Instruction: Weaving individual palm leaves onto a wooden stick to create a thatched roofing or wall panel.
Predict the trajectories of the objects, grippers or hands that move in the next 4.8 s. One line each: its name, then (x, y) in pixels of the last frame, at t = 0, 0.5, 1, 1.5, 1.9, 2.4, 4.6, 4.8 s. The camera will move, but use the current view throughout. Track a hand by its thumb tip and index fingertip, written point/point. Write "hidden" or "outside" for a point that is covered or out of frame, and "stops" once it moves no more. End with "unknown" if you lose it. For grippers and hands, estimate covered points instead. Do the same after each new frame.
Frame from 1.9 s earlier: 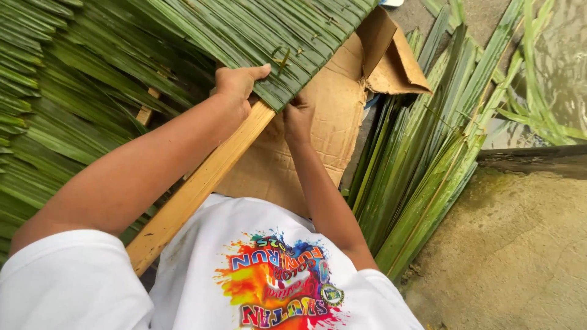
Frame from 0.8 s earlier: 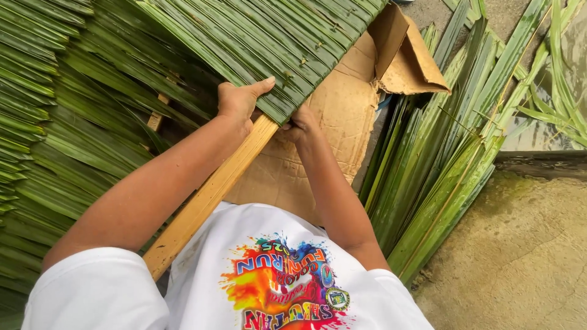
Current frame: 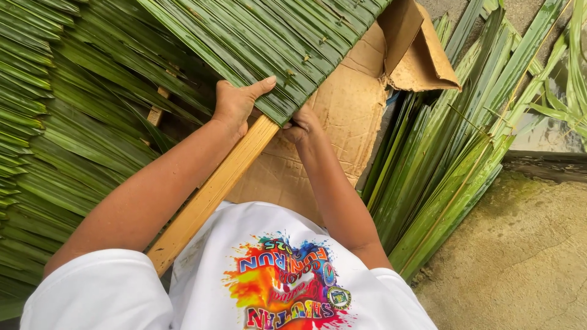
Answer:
left hand: (281, 73)/(241, 80) (279, 75)/(240, 83) (280, 79)/(243, 86) (280, 78)/(247, 88) (276, 87)/(240, 93) (277, 91)/(248, 92) (236, 122)/(247, 121) (323, 188)/(328, 184)
right hand: (278, 96)/(273, 97) (277, 97)/(273, 100) (274, 96)/(270, 102) (279, 99)/(276, 108) (300, 128)/(296, 133) (262, 124)/(261, 124) (406, 223)/(413, 217) (385, 199)/(403, 197)

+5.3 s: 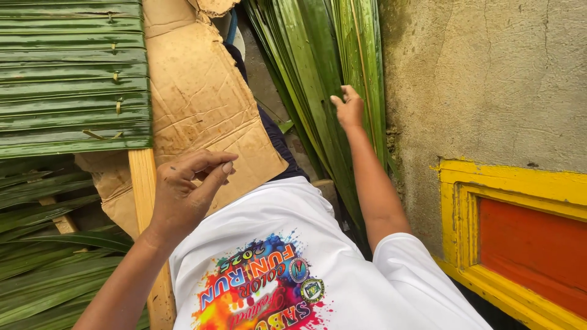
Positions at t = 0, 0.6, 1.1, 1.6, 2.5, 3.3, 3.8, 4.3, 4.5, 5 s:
pair of long green palm leaves: (316, 82) (316, 82) (315, 68) (328, 118) (307, 102) (261, 105) (252, 104) outside outside (114, 218)
left hand: (229, 166)/(235, 157) (224, 163)/(228, 154) (250, 153)/(254, 144) (298, 65)/(292, 69) (289, 69)/(279, 67) (271, 70)/(264, 68) (268, 62)/(258, 61) outside outside (123, 194)/(120, 208)
right hand: (332, 99)/(339, 89) (311, 79)/(319, 60) (320, 68)/(318, 61) (365, 154)/(356, 151) (322, 68)/(325, 53) (286, 85)/(289, 76) (274, 86)/(279, 74) (133, 133)/(156, 127) (72, 205)/(73, 188) (168, 184)/(177, 176)

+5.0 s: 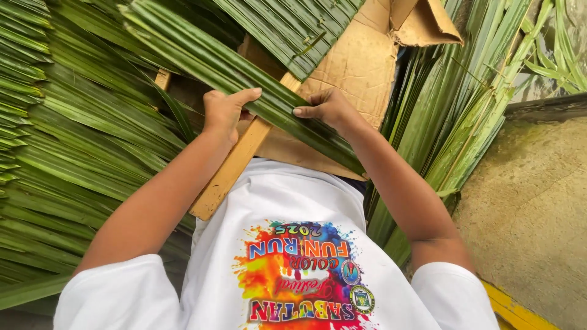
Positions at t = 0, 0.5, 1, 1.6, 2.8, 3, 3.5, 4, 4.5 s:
pair of long green palm leaves: (271, 99) (279, 86) (283, 89) (283, 91) (286, 97) (286, 96) (287, 97) (289, 98) (281, 91)
left hand: (258, 92)/(240, 100) (270, 75)/(249, 81) (279, 70)/(250, 83) (284, 75)/(244, 79) (283, 79)/(244, 81) (286, 75)/(244, 79) (285, 76)/(243, 82) (285, 77)/(244, 83) (277, 76)/(244, 80)
right hand: (293, 113)/(302, 113) (300, 97)/(312, 100) (297, 96)/(307, 97) (297, 97)/(303, 94) (313, 94)/(312, 87) (311, 107)/(314, 103) (310, 113)/(307, 101) (308, 115)/(313, 104) (288, 81)/(298, 92)

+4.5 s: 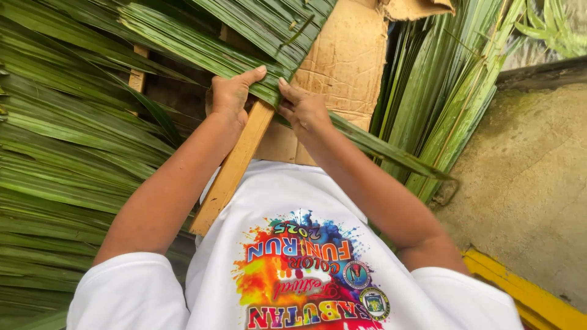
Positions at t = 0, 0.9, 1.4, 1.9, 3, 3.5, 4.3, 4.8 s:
woven palm leaf panel on wooden stick: (275, 26) (271, 15) (254, 14) (251, 16) outside (266, 5) (278, 4) (273, 7)
pair of long green palm leaves: (269, 87) (257, 57) (238, 65) (221, 52) (210, 51) (224, 54) stops
left hand: (263, 74)/(227, 79) (279, 128)/(292, 114) (185, 92)/(191, 84) (254, 54)/(229, 66) (264, 65)/(238, 84) (260, 66)/(232, 81) (256, 62)/(225, 84) (259, 64)/(232, 85)
right hand: (276, 78)/(286, 85) (280, 59)/(286, 56) (266, 69)/(271, 64) (260, 69)/(266, 64) (286, 66)/(285, 66) (293, 76)/(299, 68) (301, 79)/(298, 72) (294, 76)/(294, 76)

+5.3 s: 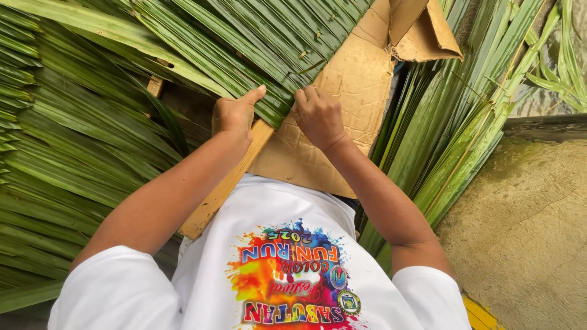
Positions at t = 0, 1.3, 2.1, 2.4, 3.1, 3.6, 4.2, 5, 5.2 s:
left hand: (267, 90)/(244, 105) (266, 84)/(243, 99) (268, 85)/(240, 100) (268, 86)/(243, 100) (267, 82)/(242, 99) (277, 77)/(244, 95) (275, 74)/(244, 89) (269, 78)/(240, 87) (273, 77)/(247, 83)
right hand: (302, 104)/(303, 105) (297, 95)/(287, 90) (300, 100)/(302, 110) (296, 114)/(292, 124) (279, 131)/(282, 130) (284, 126)/(286, 123) (301, 113)/(304, 105) (274, 76)/(282, 83) (275, 72)/(283, 78)

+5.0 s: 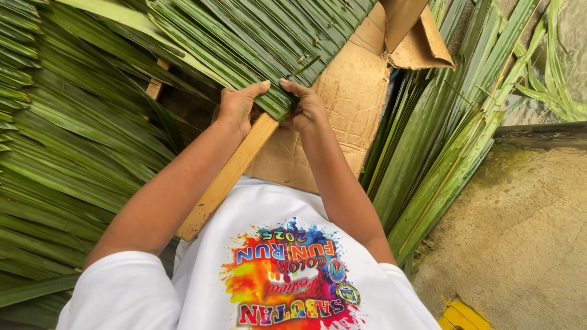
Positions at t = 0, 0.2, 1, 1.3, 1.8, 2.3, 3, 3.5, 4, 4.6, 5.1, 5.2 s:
woven palm leaf panel on wooden stick: (277, 44) (276, 45) (274, 44) (275, 40) (275, 41) (275, 41) (277, 42) (281, 39) (272, 35) stops
pair of long green palm leaves: (243, 73) (244, 72) (242, 69) (243, 69) (242, 70) (242, 69) (243, 70) (247, 67) (231, 54) (232, 47) (227, 52) (227, 51)
thin green stitching strip: (305, 66) (305, 66) (305, 66) (304, 70) (293, 79) (291, 78) (287, 82) (283, 78) (286, 60) stops
left hand: (270, 83)/(241, 91) (274, 82)/(248, 87) (276, 76)/(259, 98) (276, 77)/(256, 92) (279, 79)/(242, 87) (278, 76)/(235, 87) (279, 76)/(233, 86) (282, 75)/(246, 81) (281, 62)/(240, 72) (276, 56)/(264, 61) (275, 56)/(242, 68) (277, 56)/(242, 68)
right hand: (275, 81)/(283, 87) (275, 77)/(283, 83) (325, 57)/(305, 51) (312, 67)/(317, 62) (293, 76)/(296, 75) (297, 76)/(294, 77) (293, 76)/(289, 82) (290, 78)/(288, 77) (289, 92)/(294, 83) (276, 83)/(280, 93) (277, 80)/(284, 84) (272, 82)/(280, 84)

